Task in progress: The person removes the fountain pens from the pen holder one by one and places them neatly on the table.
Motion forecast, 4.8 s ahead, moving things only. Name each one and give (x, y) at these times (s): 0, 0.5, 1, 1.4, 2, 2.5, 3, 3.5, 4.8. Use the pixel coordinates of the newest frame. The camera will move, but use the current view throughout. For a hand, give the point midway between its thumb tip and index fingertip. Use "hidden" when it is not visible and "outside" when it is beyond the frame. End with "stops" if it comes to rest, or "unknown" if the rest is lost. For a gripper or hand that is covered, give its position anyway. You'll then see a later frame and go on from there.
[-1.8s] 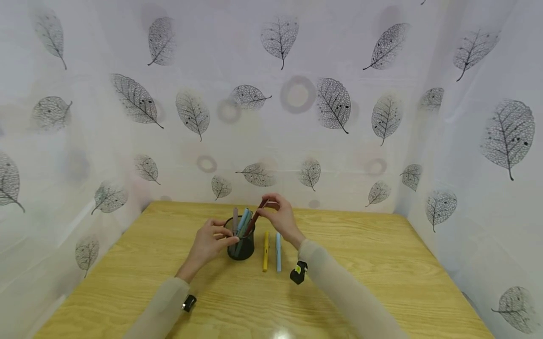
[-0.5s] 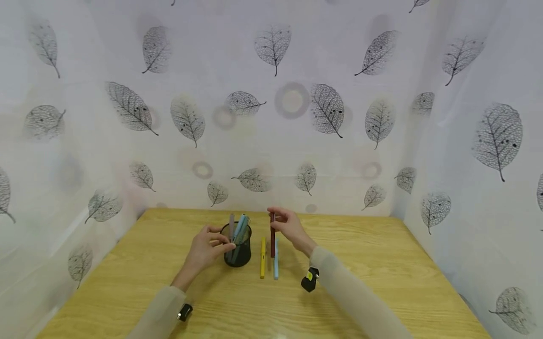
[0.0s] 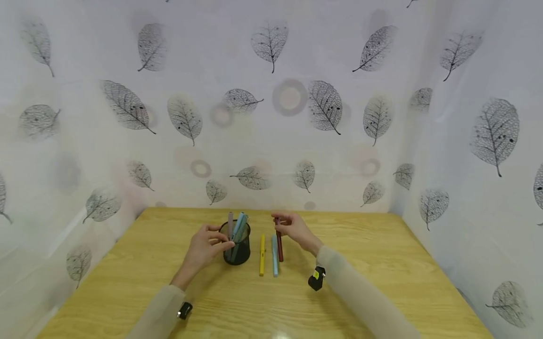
dark red fountain pen: (279, 240) (285, 246) (289, 252) (288, 254) stops
right hand: (273, 221) (278, 228) (283, 236) (284, 239) (281, 240) (280, 242) (282, 241) (283, 240) (280, 231)

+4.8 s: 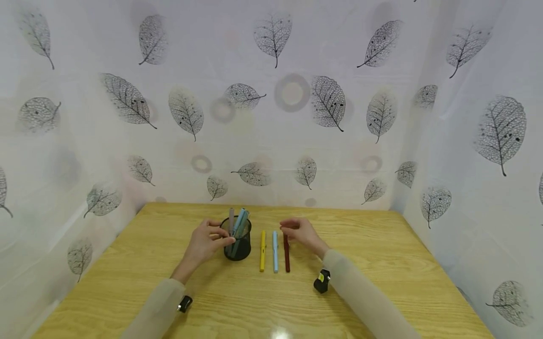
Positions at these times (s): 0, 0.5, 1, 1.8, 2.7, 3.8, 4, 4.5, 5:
gray-green fountain pen: (240, 231) (240, 231) (240, 231) (240, 231) (240, 231) (250, 222) (251, 219) (255, 215) (261, 214)
right hand: (281, 227) (269, 228) (258, 228) (249, 221) (243, 221) (254, 207) (257, 205) (261, 201) (268, 198)

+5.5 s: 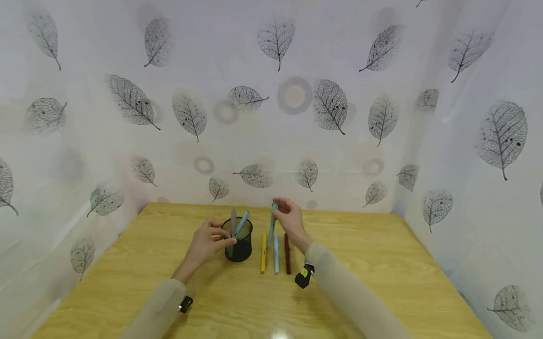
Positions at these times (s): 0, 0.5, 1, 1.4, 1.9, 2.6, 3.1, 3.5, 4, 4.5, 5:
gray-green fountain pen: (272, 224) (279, 233) (287, 238) (292, 242) (296, 249) (298, 254) stops
right hand: (273, 206) (277, 214) (284, 219) (288, 224) (291, 232) (294, 240) (295, 240) (296, 240) (297, 240) (297, 239) (299, 235)

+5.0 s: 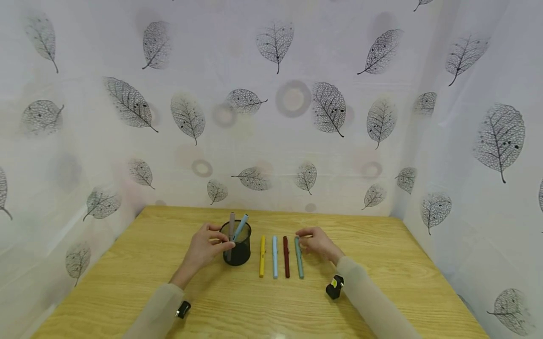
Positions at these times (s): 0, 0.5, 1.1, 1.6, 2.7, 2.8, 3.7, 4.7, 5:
right hand: (298, 238) (293, 232) (282, 230) (275, 230) (258, 229) (256, 229) (245, 225) stops

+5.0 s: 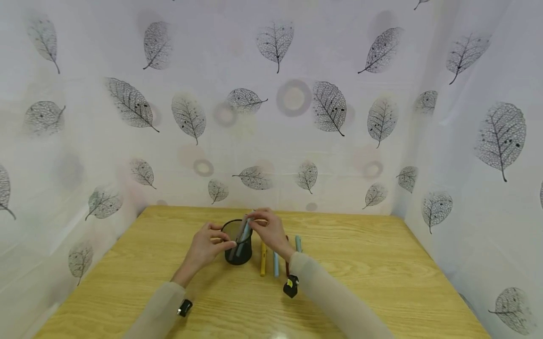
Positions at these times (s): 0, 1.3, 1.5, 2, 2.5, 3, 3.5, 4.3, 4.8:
light blue fountain pen: (244, 232) (261, 220) (265, 226) (276, 230) (285, 233) (293, 233) (296, 238) (305, 246) (307, 251)
right hand: (248, 220) (268, 203) (268, 206) (273, 211) (282, 213) (289, 213) (293, 219) (300, 229) (302, 234)

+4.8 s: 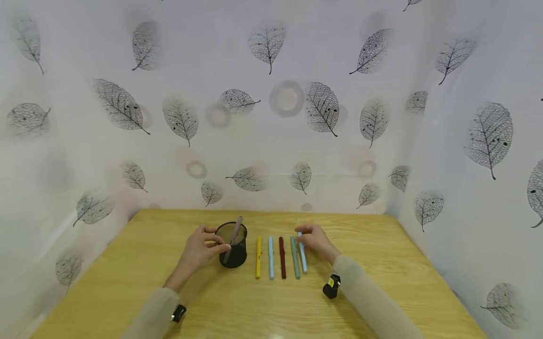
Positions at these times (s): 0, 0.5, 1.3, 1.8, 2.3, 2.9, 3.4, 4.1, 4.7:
right hand: (297, 235) (296, 237) (299, 240) (300, 242) (302, 243) (302, 241) (303, 230) (275, 229) (261, 230)

